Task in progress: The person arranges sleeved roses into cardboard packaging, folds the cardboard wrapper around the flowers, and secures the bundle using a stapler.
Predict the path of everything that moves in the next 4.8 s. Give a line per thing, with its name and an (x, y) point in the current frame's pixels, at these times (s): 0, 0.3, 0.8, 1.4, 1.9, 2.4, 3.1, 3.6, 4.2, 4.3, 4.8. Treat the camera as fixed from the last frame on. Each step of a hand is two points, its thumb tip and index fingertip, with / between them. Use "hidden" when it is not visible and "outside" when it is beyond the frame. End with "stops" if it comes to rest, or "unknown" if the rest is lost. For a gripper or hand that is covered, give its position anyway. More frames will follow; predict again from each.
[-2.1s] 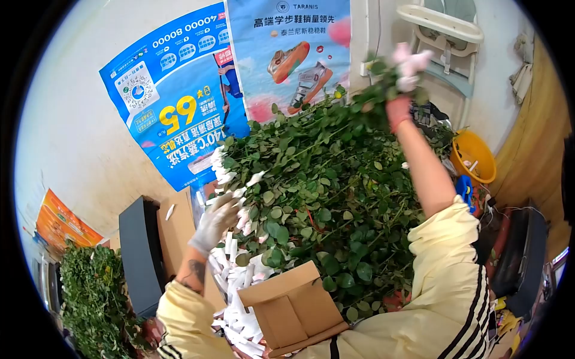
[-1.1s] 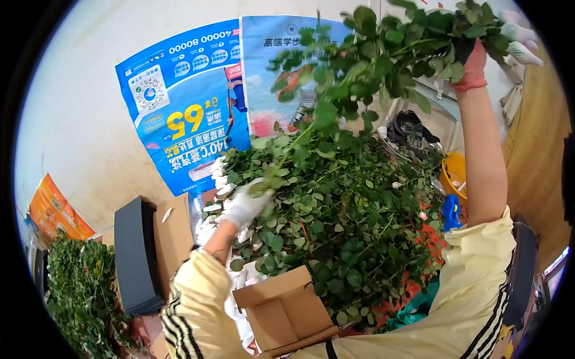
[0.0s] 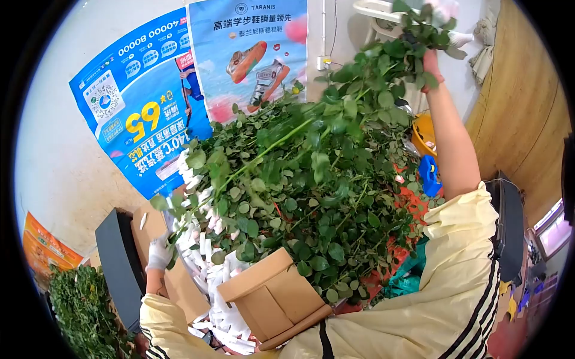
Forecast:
bunch of pink roses: (391, 67) (412, 64) (293, 290) (284, 294) (286, 297) (287, 297) (288, 297) (283, 296) (288, 297) (288, 298) (278, 298)
left hand: (173, 243)/(174, 237) (179, 237)/(174, 226) (183, 261)/(167, 244) (258, 332)/(255, 318) (254, 329)/(248, 314) (259, 327)/(255, 317) (245, 326)/(242, 319) (258, 325)/(259, 318) (261, 340)/(260, 337) (254, 342)/(252, 339) (277, 347)/(274, 337)
right hand: (413, 42)/(405, 38) (429, 37)/(429, 22) (295, 296)/(282, 278) (286, 324)/(276, 313) (297, 321)/(283, 316) (278, 310)/(269, 297) (280, 313)/(280, 312) (286, 329)/(276, 319) (287, 323)/(281, 321) (283, 323)/(280, 320) (280, 323)/(276, 317)

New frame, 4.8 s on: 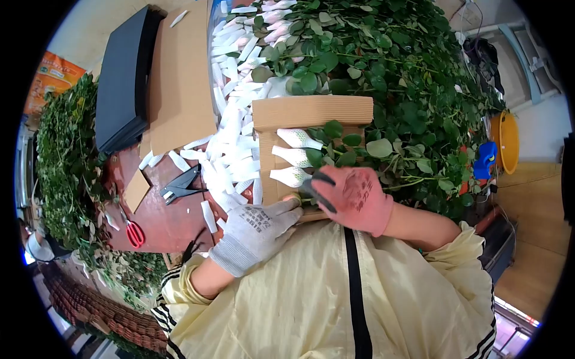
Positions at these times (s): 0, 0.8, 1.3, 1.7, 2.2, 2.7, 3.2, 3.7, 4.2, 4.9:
bunch of pink roses: (323, 160) (339, 159) (334, 154) (338, 158) (338, 158) (338, 158) (338, 158) (338, 158) (329, 160) (326, 167)
pink rose with leafy stem: (304, 201) (307, 200) (296, 200) (313, 203) (375, 214) (543, 222) (494, 351) (401, 310) hidden hidden
left hand: (293, 229)/(297, 212) (259, 187)/(263, 178) (273, 194)/(292, 179) (281, 189)/(291, 182) (289, 190)/(299, 179) (296, 188)/(311, 164) (297, 186)/(313, 162) (298, 187)/(318, 163) (276, 200)/(280, 181) (244, 203)/(246, 198)
right hand: (322, 197)/(318, 186) (321, 192)/(310, 170) (320, 209)/(307, 184) (323, 213)/(318, 202) (372, 226)/(365, 212) (548, 227)/(549, 221) unknown

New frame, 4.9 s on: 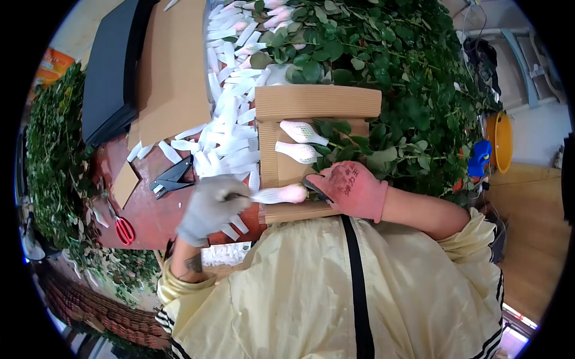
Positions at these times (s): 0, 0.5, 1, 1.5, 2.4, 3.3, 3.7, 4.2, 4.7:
bunch of pink roses: (328, 160) (329, 156) (328, 163) (329, 169) (326, 164) (324, 176) (320, 179) (324, 177) (330, 179)
left hand: (243, 199)/(246, 194) (295, 222)/(302, 198) (293, 218)/(301, 203) (270, 186)/(273, 178) (300, 229)/(306, 191) (273, 164)/(275, 157) (224, 156)/(224, 150) (308, 231)/(314, 197) (316, 215)/(310, 173)
right hand: (327, 190)/(311, 178) (328, 186)/(320, 168) (324, 187)/(306, 171) (329, 190)/(313, 169) (328, 187)/(314, 171) (326, 164)/(312, 150) (325, 164)/(312, 149) (328, 159)/(321, 150) (302, 70)/(298, 52)

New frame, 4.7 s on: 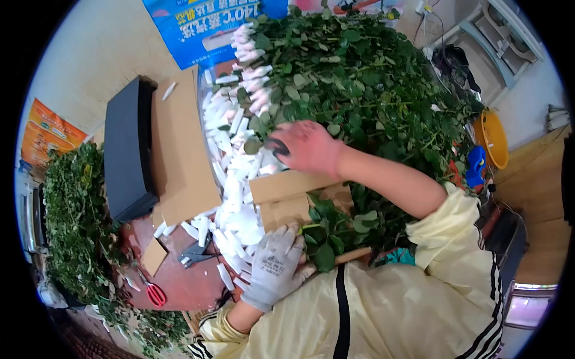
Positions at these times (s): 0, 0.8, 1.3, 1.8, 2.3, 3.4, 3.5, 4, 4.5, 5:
pink rose with leafy stem: hidden (476, 44) (314, 212) (308, 207) (307, 209) (322, 208) stops
rose in white mesh sleeve: hidden hidden hidden hidden hidden hidden hidden hidden (274, 102) (292, 95)
left hand: (310, 269)/(300, 239) (309, 270)/(301, 242) (309, 266)/(301, 240) (271, 228)/(269, 214) (261, 224)/(260, 217) (302, 255)/(294, 219) stops

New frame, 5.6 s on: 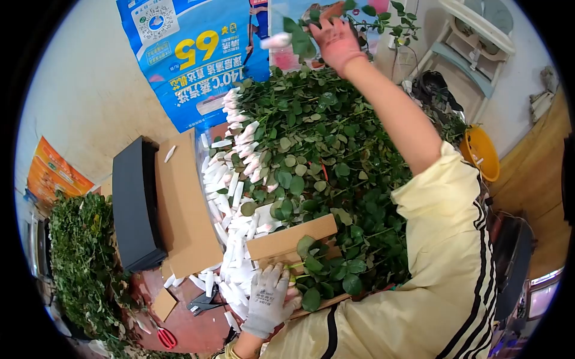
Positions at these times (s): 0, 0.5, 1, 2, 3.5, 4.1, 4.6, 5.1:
rose in white mesh sleeve: (319, 34) (307, 79) stops
pink rose with leafy stem: hidden hidden hidden (266, 150) (285, 255) (324, 251) (327, 271) (395, 186)
white mesh bud sleeve: hidden hidden hidden hidden (288, 239) (187, 229) (173, 198) (173, 198)
left hand: (297, 300)/(287, 271) (295, 298)/(284, 271) (295, 295)/(284, 267) (294, 297)/(283, 271) (250, 292)/(248, 282) (302, 296)/(278, 264) (326, 289)/(315, 272) (292, 297)/(277, 271)
right hand: (327, 41)/(313, 26) (287, 156)/(276, 145) (284, 121)/(278, 108) (269, 158)/(267, 156) (282, 265)/(270, 253) (326, 252)/(310, 243) (330, 257)/(318, 250) (403, 202)/(406, 193)

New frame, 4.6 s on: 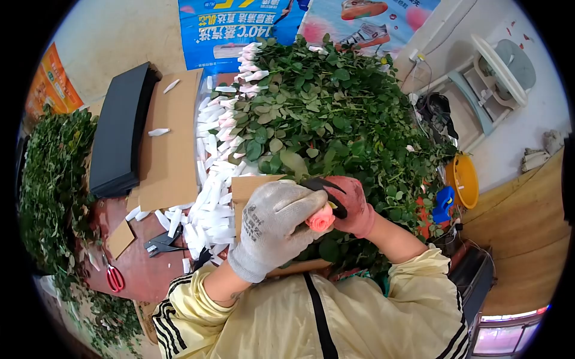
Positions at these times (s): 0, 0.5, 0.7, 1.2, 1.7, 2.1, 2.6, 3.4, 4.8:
bunch of pink roses: (300, 241) (300, 241) (300, 241) (300, 241) (300, 241) (286, 244) (278, 240) (278, 244) (300, 256)
pink rose with leafy stem: (325, 211) (408, 140) (437, 149) (280, 204) (276, 206) stops
small cardboard piece: (119, 240) (119, 240) (119, 240) (119, 240) (119, 240) (119, 240) (119, 240) (119, 240) (241, 251)
left hand: (326, 225)/(322, 199) (280, 234)/(273, 199) (275, 247)/(267, 218) (285, 257)/(271, 224) (277, 252)/(270, 221) (263, 242)/(267, 227) (262, 277)/(260, 257) (168, 233)/(159, 217) (259, 303)/(226, 230)
right hand: (324, 205)/(322, 186) (409, 160)/(417, 148) (433, 179)/(446, 158) (297, 202)/(289, 202) (286, 209)/(278, 202) (285, 259)/(286, 253) (284, 247)/(281, 239) (290, 242)/(281, 223) (257, 300)/(250, 246)

